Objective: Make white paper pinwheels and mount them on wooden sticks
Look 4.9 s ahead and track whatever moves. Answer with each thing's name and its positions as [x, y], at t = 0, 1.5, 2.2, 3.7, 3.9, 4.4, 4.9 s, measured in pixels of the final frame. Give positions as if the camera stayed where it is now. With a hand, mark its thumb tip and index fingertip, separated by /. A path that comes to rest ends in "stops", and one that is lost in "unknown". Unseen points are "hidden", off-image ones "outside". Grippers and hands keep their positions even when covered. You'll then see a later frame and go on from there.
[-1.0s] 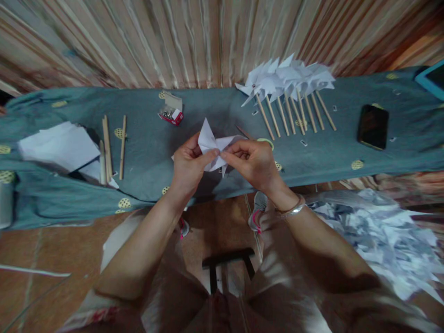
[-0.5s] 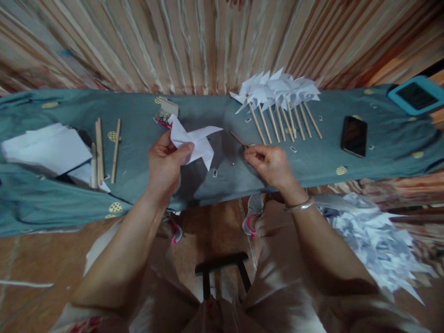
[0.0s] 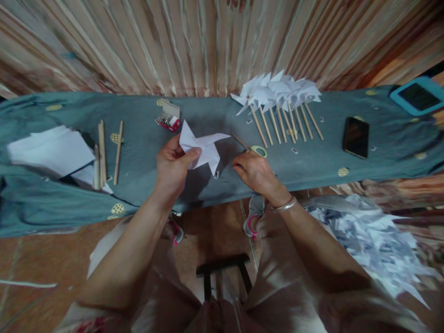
white paper pinwheel: [201, 149] [215, 157] [216, 157] [210, 157] stops
left hand: [207, 148]/[197, 138] [220, 160]/[213, 140] [221, 160]/[212, 138] [215, 162]/[210, 141] [214, 160]/[209, 141] stops
right hand: [235, 167]/[232, 169] [220, 163]/[222, 161] [219, 163]/[221, 163] [213, 162]/[217, 161] [212, 161]/[215, 161] stops

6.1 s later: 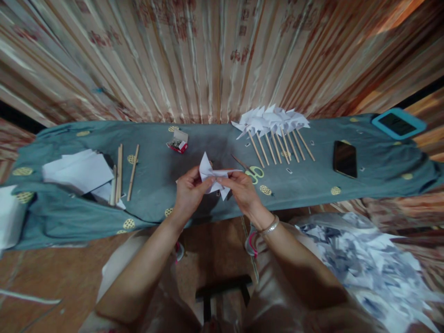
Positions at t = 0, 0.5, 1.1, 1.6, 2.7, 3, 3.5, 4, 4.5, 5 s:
left hand: [217, 178]/[213, 170] [218, 181]/[216, 175] [217, 182]/[215, 178] [217, 181]/[215, 179] [220, 180]/[218, 174] [224, 182]/[219, 175] [222, 183]/[218, 175] [223, 182]/[219, 174] [221, 184]/[217, 176] [218, 182]/[215, 178]

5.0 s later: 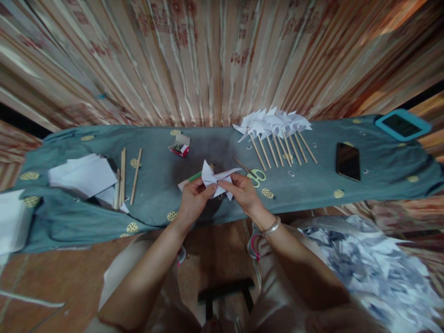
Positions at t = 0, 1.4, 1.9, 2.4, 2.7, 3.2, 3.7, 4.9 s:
white paper pinwheel: [217, 180] [233, 175] [229, 175] [229, 177] [229, 177] [229, 177] [232, 176] [229, 191]
wooden stick: [124, 176] [124, 176] [124, 176] [124, 176] [124, 176] [130, 175] [148, 162] [209, 210]
left hand: [220, 186]/[217, 182] [202, 177]/[201, 176] [168, 171]/[166, 165] [130, 177]/[129, 168] [127, 179]/[125, 176] [134, 179]/[129, 175] [142, 176]/[143, 170] [224, 195]/[222, 191]
right hand: [217, 182]/[217, 181] [233, 176]/[233, 171] [229, 178]/[230, 173] [230, 179]/[230, 174] [230, 179]/[231, 175] [229, 179]/[230, 175] [233, 178]/[234, 175] [233, 195]/[234, 190]

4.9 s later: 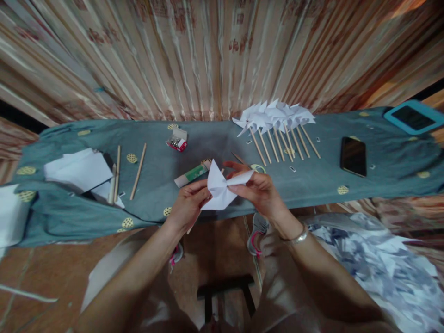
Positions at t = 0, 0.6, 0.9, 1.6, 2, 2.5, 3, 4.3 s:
white paper pinwheel: [224, 186] [233, 194] [236, 196] [236, 197] [235, 193] [231, 185] [228, 180] [235, 164]
wooden stick: [202, 204] [223, 190] [227, 189] [228, 188] [228, 191] [216, 206] [212, 210] [219, 198]
small metal thumbtack: hidden hidden hidden hidden hidden hidden [228, 179] [235, 164]
left hand: [220, 190]/[218, 186] [228, 196]/[224, 195] [232, 198]/[227, 194] [232, 197]/[227, 194] [231, 200]/[226, 194] [231, 195]/[227, 199] [227, 198]/[225, 191] [229, 195]/[228, 194]
right hand: [229, 189]/[230, 184] [241, 194]/[236, 189] [246, 195]/[236, 184] [243, 197]/[235, 189] [243, 195]/[236, 189] [234, 187]/[237, 185] [228, 180]/[228, 174] [235, 165]/[236, 163]

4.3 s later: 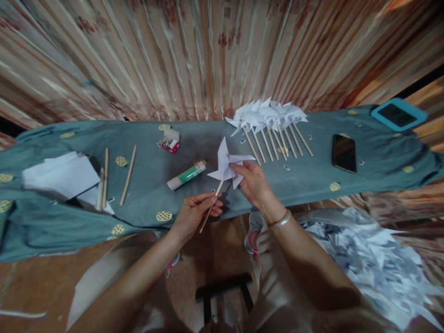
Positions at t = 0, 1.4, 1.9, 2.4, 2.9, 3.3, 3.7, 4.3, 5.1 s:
white paper pinwheel: [228, 165] [224, 168] [213, 177] [212, 182] stops
wooden stick: [213, 201] [205, 187] [198, 172] [201, 170] [201, 167] [201, 167] [202, 168] [204, 169] [201, 168]
small metal thumbtack: [229, 165] [224, 168] [213, 178] hidden hidden hidden hidden hidden [211, 184]
left hand: [223, 197]/[222, 196] [212, 188]/[211, 188] [215, 183]/[210, 176] [215, 185]/[208, 186] [213, 186]/[205, 187] [213, 186]/[205, 189] stops
right hand: [228, 166]/[230, 164] [228, 165]/[229, 163] [218, 175]/[218, 175] [215, 181]/[215, 179] [215, 184]/[215, 184] [213, 188]/[214, 184] [214, 186]/[213, 183] [213, 185]/[214, 184] [216, 177]/[221, 189]

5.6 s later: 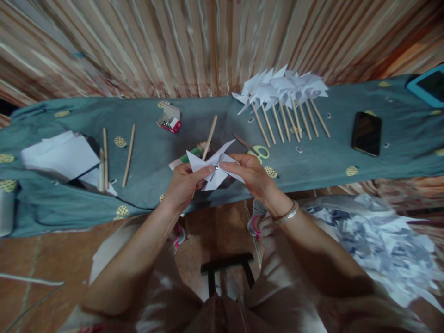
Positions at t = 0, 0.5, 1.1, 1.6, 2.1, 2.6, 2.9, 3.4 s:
white paper pinwheel: [215, 166] [216, 167] [222, 162] [233, 161] [237, 164] [237, 166] [237, 165] [235, 158]
wooden stick: [207, 149] [207, 149] [206, 149] [222, 163] [218, 170] stops
left hand: [218, 168]/[207, 174] [217, 169]/[208, 175] [205, 153]/[209, 170] [218, 173]/[215, 187] [216, 180]/[218, 182] [216, 182]/[218, 183] [215, 182]/[218, 180] [216, 180]/[218, 177]
right hand: [217, 164]/[225, 172] [219, 163]/[222, 170] [222, 163]/[224, 162] [241, 165]/[237, 160] [250, 165]/[242, 162] [252, 165]/[242, 163] [250, 165]/[241, 162] [242, 158]/[240, 157]

